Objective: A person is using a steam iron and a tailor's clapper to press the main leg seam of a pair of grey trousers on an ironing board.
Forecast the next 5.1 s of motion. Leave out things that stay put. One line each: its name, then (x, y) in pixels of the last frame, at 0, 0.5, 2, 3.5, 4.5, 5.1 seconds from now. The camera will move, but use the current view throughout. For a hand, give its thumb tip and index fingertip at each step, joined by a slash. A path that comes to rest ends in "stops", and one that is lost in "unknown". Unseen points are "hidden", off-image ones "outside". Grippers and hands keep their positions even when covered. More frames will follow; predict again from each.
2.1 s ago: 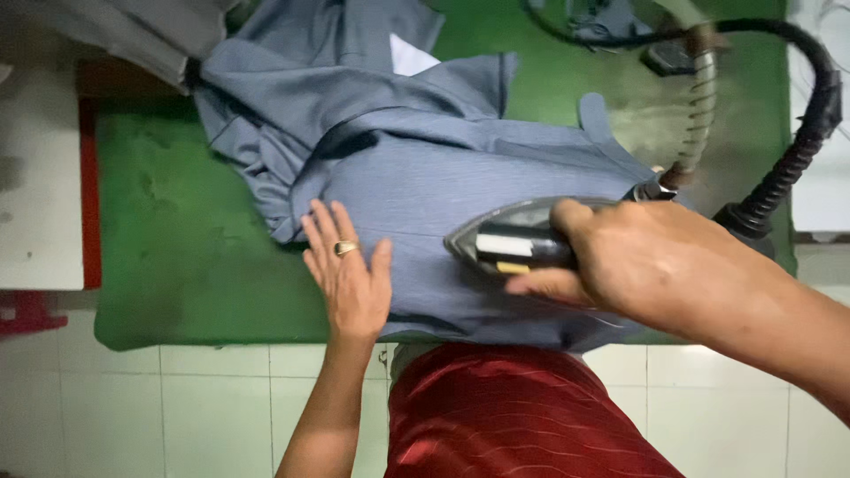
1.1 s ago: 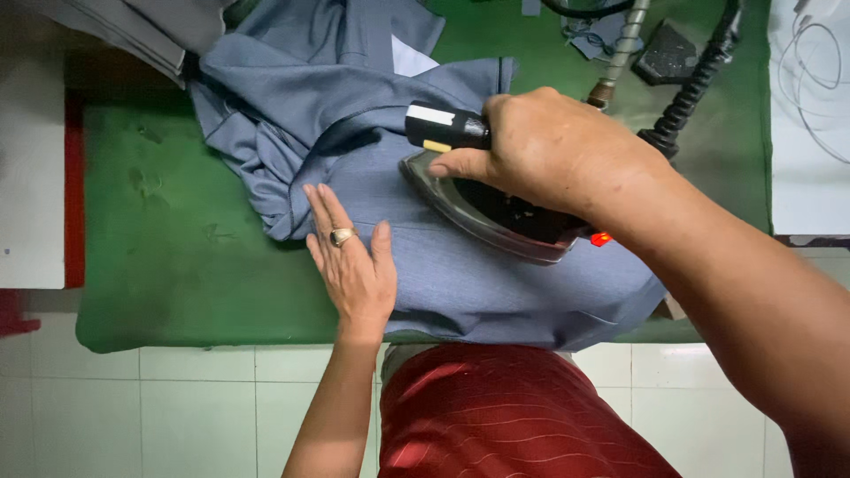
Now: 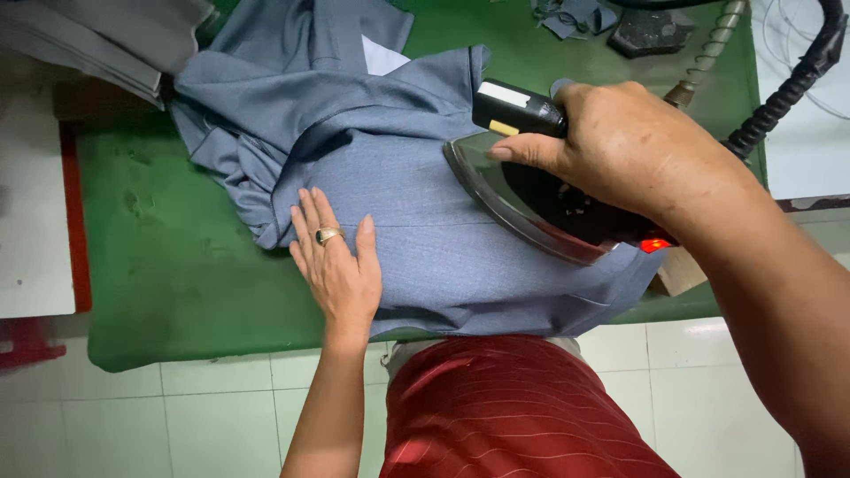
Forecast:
black and steel steam iron: (578, 193) (584, 191) (518, 221) (549, 276) (550, 188) (449, 202)
wooden tailor's clapper: (680, 271) (680, 271) (680, 271) (680, 271) (680, 271) (714, 292)
left hand: (366, 227)/(314, 200) (391, 241)/(349, 209) (491, 323)/(534, 313) (572, 148)/(580, 153) (372, 216)/(339, 164) (696, 321)/(731, 278)
right hand: (493, 158)/(576, 149) (501, 155)/(579, 149) (431, 260)/(495, 206) (454, 311)/(533, 306) (445, 218)/(521, 197) (360, 252)/(425, 195)

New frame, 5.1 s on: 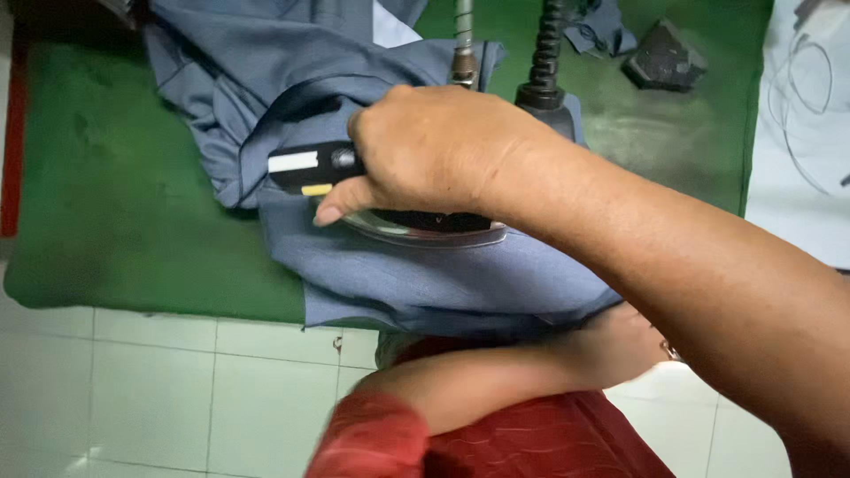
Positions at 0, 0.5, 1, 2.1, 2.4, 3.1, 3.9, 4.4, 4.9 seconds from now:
black and steel steam iron: (425, 193) (488, 195) (553, 191) (733, 282) (692, 302) (566, 244) (649, 233) (752, 262) (782, 249)
wooden tailor's clapper: (679, 316) (695, 363) (414, 308) (492, 201) (424, 200) (296, 205) (426, 216) (617, 234) (717, 255)
left hand: (647, 360)/(688, 324) (742, 384)/(763, 376) (467, 359)/(476, 266) (468, 280)/(517, 218) (416, 270)/(444, 206) (341, 244)/(329, 170) (419, 273)/(448, 206) (515, 296)/(568, 237) (591, 311)/(645, 249)
right hand: (316, 228)/(402, 180) (378, 195)/(464, 153) (457, 157)/(538, 148) (640, 260)/(674, 253) (578, 334)/(646, 328) (445, 263)/(526, 245) (560, 187)/(623, 201) (687, 192)/(717, 220) (749, 192)/(754, 232)

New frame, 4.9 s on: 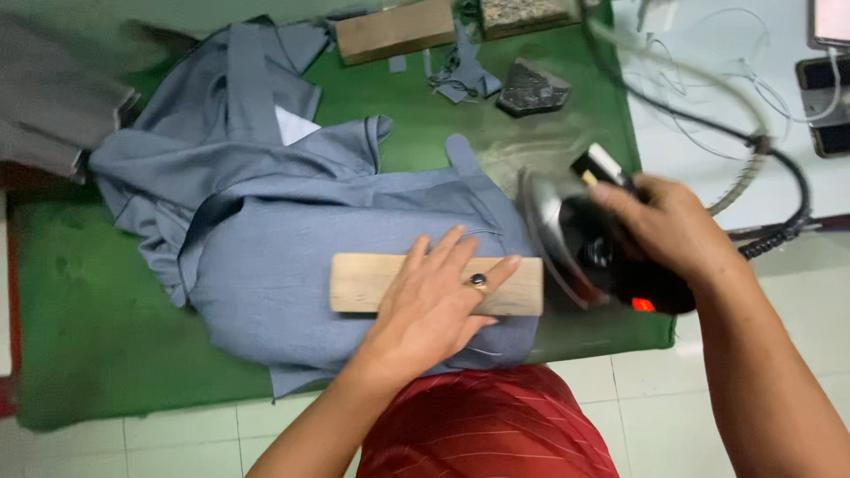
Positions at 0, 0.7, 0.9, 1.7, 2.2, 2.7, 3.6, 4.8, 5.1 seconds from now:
black and steel steam iron: (608, 242) (584, 131) (569, 132) (521, 146) stops
wooden tailor's clapper: (437, 285) (276, 268) (344, 253) (64, 351) (45, 352) stops
blue-grey trousers: (312, 206) (312, 206) (312, 206) (312, 235) (324, 226) (299, 227) (314, 227) (288, 229) (276, 228)
beige padded pressing board: hidden hidden hidden hidden hidden hidden (373, 317) (330, 332) (330, 332)
left hand: (493, 330)/(515, 265) (356, 336)/(364, 270) (433, 312)/(444, 262) (137, 337)/(86, 307) (193, 279)/(223, 294) (85, 263)/(86, 281) (211, 276)/(216, 249) (360, 338)/(315, 281) (356, 310)/(317, 257)
right hand: (593, 193)/(616, 224) (587, 75)/(607, 100) (576, 86)/(600, 76) (554, 249)/(554, 280) (553, 236)/(550, 256) (442, 237)/(470, 245) (414, 248)/(440, 201) (375, 344)/(386, 251) (369, 301)/(375, 216)

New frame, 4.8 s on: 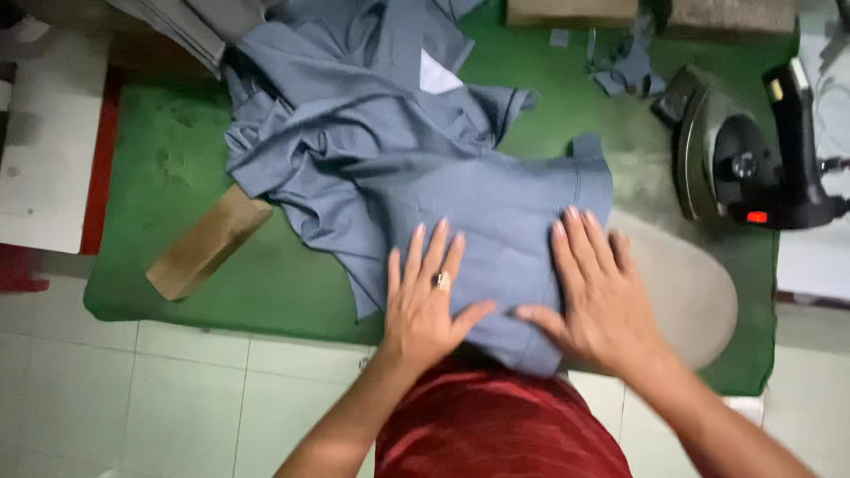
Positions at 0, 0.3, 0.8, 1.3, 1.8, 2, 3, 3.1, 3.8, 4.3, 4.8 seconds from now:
black and steel steam iron: (750, 159) (750, 159) (750, 159) (742, 147) (505, 223) (485, 211) (533, 263) (536, 265) (538, 255) (580, 290) (572, 273)
blue-grey trousers: (425, 179) (416, 174) (419, 172) (405, 169) stops
left hand: (495, 308)/(463, 240) (505, 280)/(480, 216) (571, 348)/(563, 279) (566, 360)/(567, 322) (581, 366)/(566, 318) (578, 355)/(567, 319) (535, 362)/(522, 352) (523, 361)/(519, 355) (372, 258)/(389, 253) (550, 201)/(575, 204) (482, 186)/(502, 144)
right hand: (516, 319)/(553, 229) (521, 275)/(557, 191) (734, 133)/(789, 100) (744, 93)/(739, 102) (420, 246)/(496, 206) (403, 255)/(470, 204) (490, 318)/(528, 268) (484, 328)/(527, 277) (484, 318)/(532, 299) (520, 328)/(576, 325) (511, 326)/(563, 296)

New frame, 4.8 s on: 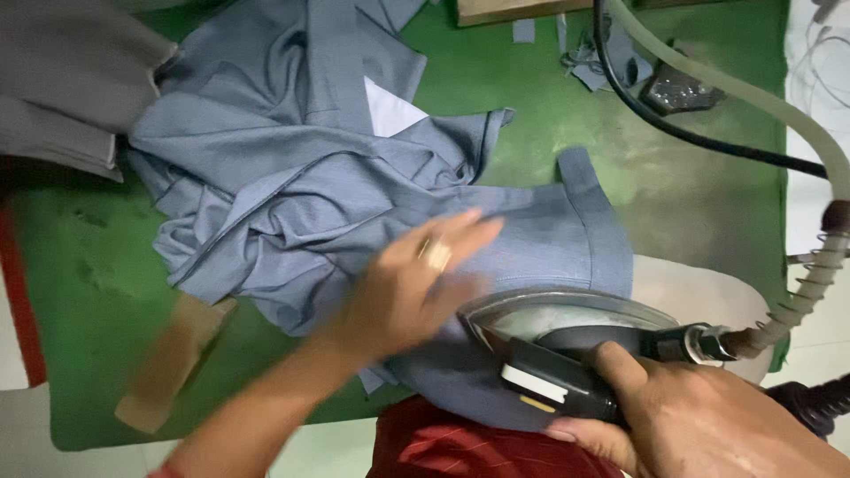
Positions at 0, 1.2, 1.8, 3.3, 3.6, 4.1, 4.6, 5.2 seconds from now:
black and steel steam iron: (611, 365) (595, 345) (587, 331) (716, 387) (770, 361) (573, 351) (483, 333) (570, 347)
wooden tailor's clapper: (174, 361) (174, 361) (177, 355) (540, 345) (559, 382) (509, 465) (514, 474) outside
left hand: (489, 292)/(501, 228) (423, 308)/(461, 237) (221, 346)/(171, 308) (562, 388)/(625, 352) (589, 424)/(646, 387) (555, 474)/(598, 450) outside/(607, 458) (580, 474)/(638, 475)
right hand: (555, 440)/(602, 383) (555, 421)/(609, 376) (564, 402)/(612, 342) (739, 410)/(764, 396) (794, 358)/(824, 391) (467, 434)/(538, 352) (365, 416)/(443, 337) (457, 359)/(543, 313)

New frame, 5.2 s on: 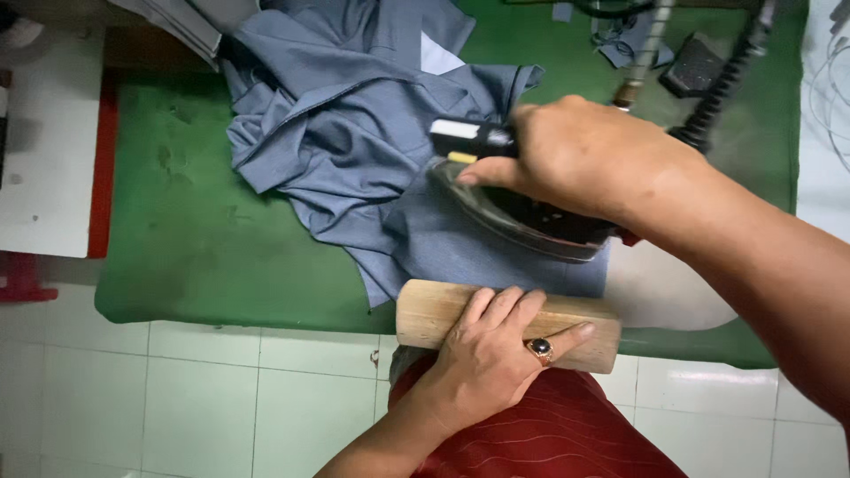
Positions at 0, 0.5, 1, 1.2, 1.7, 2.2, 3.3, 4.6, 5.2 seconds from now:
black and steel steam iron: (551, 199) (604, 186) (665, 211) (698, 227) (751, 284) (802, 287) (556, 250) (629, 276) (687, 293)
wooden tailor's clapper: (509, 327) (495, 325) (471, 200) (505, 191) (571, 190) (607, 208) (384, 229) (389, 210) (485, 201)
left hand: (549, 347)/(598, 330) (530, 356)/(574, 324) (489, 255)/(522, 200) (514, 249)/(543, 192) (562, 254)/(602, 192) (607, 265)/(653, 208) (398, 262)/(373, 210) (430, 260)/(446, 207) (500, 268)/(539, 218)
right hand: (457, 179)/(533, 172) (518, 134)/(596, 145) (595, 148)/(661, 169) (640, 172)/(697, 197) (707, 238)/(769, 259) (798, 231)/(826, 275) (458, 229)/(539, 231) (567, 288)/(636, 270) (647, 292)/(714, 291)

